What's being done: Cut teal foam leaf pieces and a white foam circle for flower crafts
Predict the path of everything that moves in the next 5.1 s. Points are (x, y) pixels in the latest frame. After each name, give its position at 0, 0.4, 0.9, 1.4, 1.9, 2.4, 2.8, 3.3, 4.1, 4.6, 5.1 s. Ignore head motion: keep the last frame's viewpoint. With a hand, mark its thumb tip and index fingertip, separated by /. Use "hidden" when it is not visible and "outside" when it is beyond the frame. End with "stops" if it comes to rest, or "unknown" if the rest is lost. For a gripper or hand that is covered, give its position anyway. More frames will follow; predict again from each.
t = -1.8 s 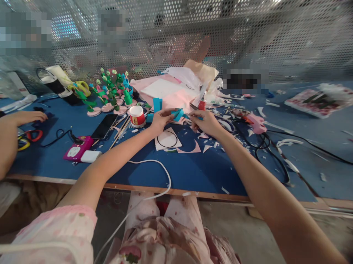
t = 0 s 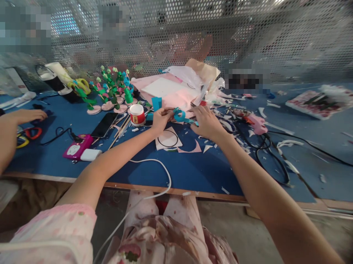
right hand: (191, 122)/(188, 113) (176, 127)/(183, 121) (177, 122)/(186, 122) (179, 119)/(182, 123) (180, 115)/(185, 125) (179, 123)/(184, 122) (180, 119)/(182, 122) (183, 122)/(182, 124) (177, 119)/(181, 120) (174, 128)/(181, 123) (180, 118)/(184, 120)

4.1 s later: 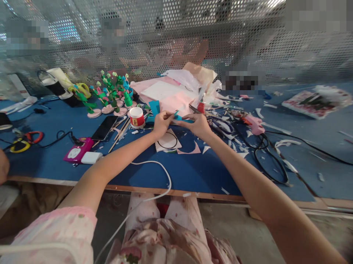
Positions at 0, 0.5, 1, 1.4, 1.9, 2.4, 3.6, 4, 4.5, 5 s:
teal foam strip: (178, 117) (179, 118) (180, 116) (180, 117) (180, 116) (180, 115) (180, 116) (179, 116) (178, 116) (183, 126)
left hand: (178, 114)/(174, 117) (176, 115)/(175, 117) (179, 114)/(176, 116) (179, 115)/(177, 116) (179, 114)/(177, 116) (180, 115)/(177, 116) (183, 123)/(180, 111) (180, 118)/(176, 111) (179, 115)/(174, 111) (187, 130)/(188, 117)
right hand: (176, 121)/(180, 122) (173, 130)/(180, 125) (178, 120)/(183, 122) (178, 121)/(183, 124) (179, 118)/(182, 121) (178, 120)/(181, 123) (180, 119)/(182, 121) (186, 109)/(185, 125) (182, 116)/(185, 128) (182, 120)/(190, 125)

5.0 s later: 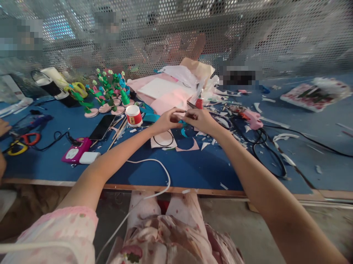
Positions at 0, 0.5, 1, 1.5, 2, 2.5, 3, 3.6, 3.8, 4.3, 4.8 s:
teal foam strip: (181, 123) (182, 125) (182, 114) (181, 116) (182, 114) (183, 114) (183, 115) (181, 110) (180, 110) (182, 109) (179, 107)
left hand: (185, 127)/(186, 114) (184, 129)/(187, 118) (186, 115)/(183, 117) (186, 116)/(182, 123) (185, 112)/(180, 118) (188, 114)/(181, 118) (188, 114)/(180, 117) (184, 108)/(181, 116) (183, 107)/(179, 116) (184, 106)/(178, 117) (182, 102)/(181, 115)
right hand: (179, 117)/(188, 122) (180, 118)/(189, 124) (185, 110)/(188, 116) (182, 110)/(187, 119) (183, 105)/(187, 118) (183, 112)/(185, 120) (181, 110)/(185, 121) (180, 108)/(186, 121) (180, 107)/(185, 121) (180, 108)/(183, 119) (185, 107)/(189, 119)

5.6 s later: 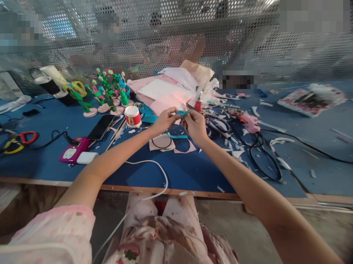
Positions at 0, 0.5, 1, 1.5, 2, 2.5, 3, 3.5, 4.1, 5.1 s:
teal foam strip: (183, 114) (182, 114) (177, 105) (182, 113) (181, 111) (181, 110) (178, 107) (180, 110) (179, 109) (175, 110)
left hand: (185, 112)/(180, 117) (187, 111)/(180, 120) (179, 103)/(180, 119) (184, 110)/(177, 120) (183, 108)/(178, 123) (184, 108)/(179, 117) (181, 103)/(178, 118) (182, 106)/(174, 119) (182, 108)/(175, 116) (174, 103)/(175, 116)

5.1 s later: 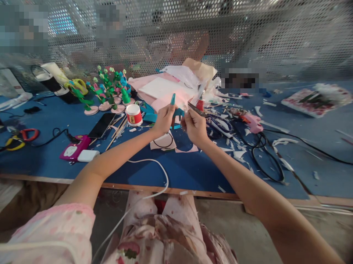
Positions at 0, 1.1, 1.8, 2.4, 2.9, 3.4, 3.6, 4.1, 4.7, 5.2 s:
teal foam strip: (177, 109) (183, 110) (185, 111) (188, 113) (188, 116) (187, 119) (183, 110) stops
left hand: (176, 102)/(176, 115) (186, 108)/(176, 118) (185, 109)/(179, 119) (191, 111)/(180, 124) (190, 112)/(180, 123) (191, 116)/(181, 123) (186, 109)/(181, 121) (184, 107)/(176, 118) (184, 107)/(178, 118) (184, 106)/(175, 117)

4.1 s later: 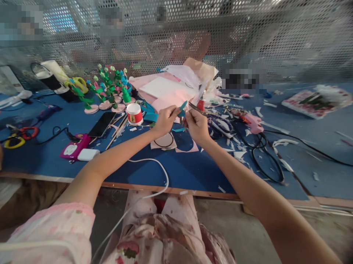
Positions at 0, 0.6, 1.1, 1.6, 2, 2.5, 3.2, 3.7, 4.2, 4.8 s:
teal foam strip: (183, 108) (182, 108) (182, 108) (181, 110) (182, 110) (181, 116) (181, 120) (179, 124) stops
left hand: (185, 107)/(176, 118) (185, 107)/(179, 117) (185, 106)/(175, 117) (183, 104)/(176, 117) (185, 106)/(181, 117) (185, 103)/(186, 118) (185, 109)/(182, 119) (180, 112)/(179, 121) (182, 113)/(177, 123) (181, 113)/(176, 122)

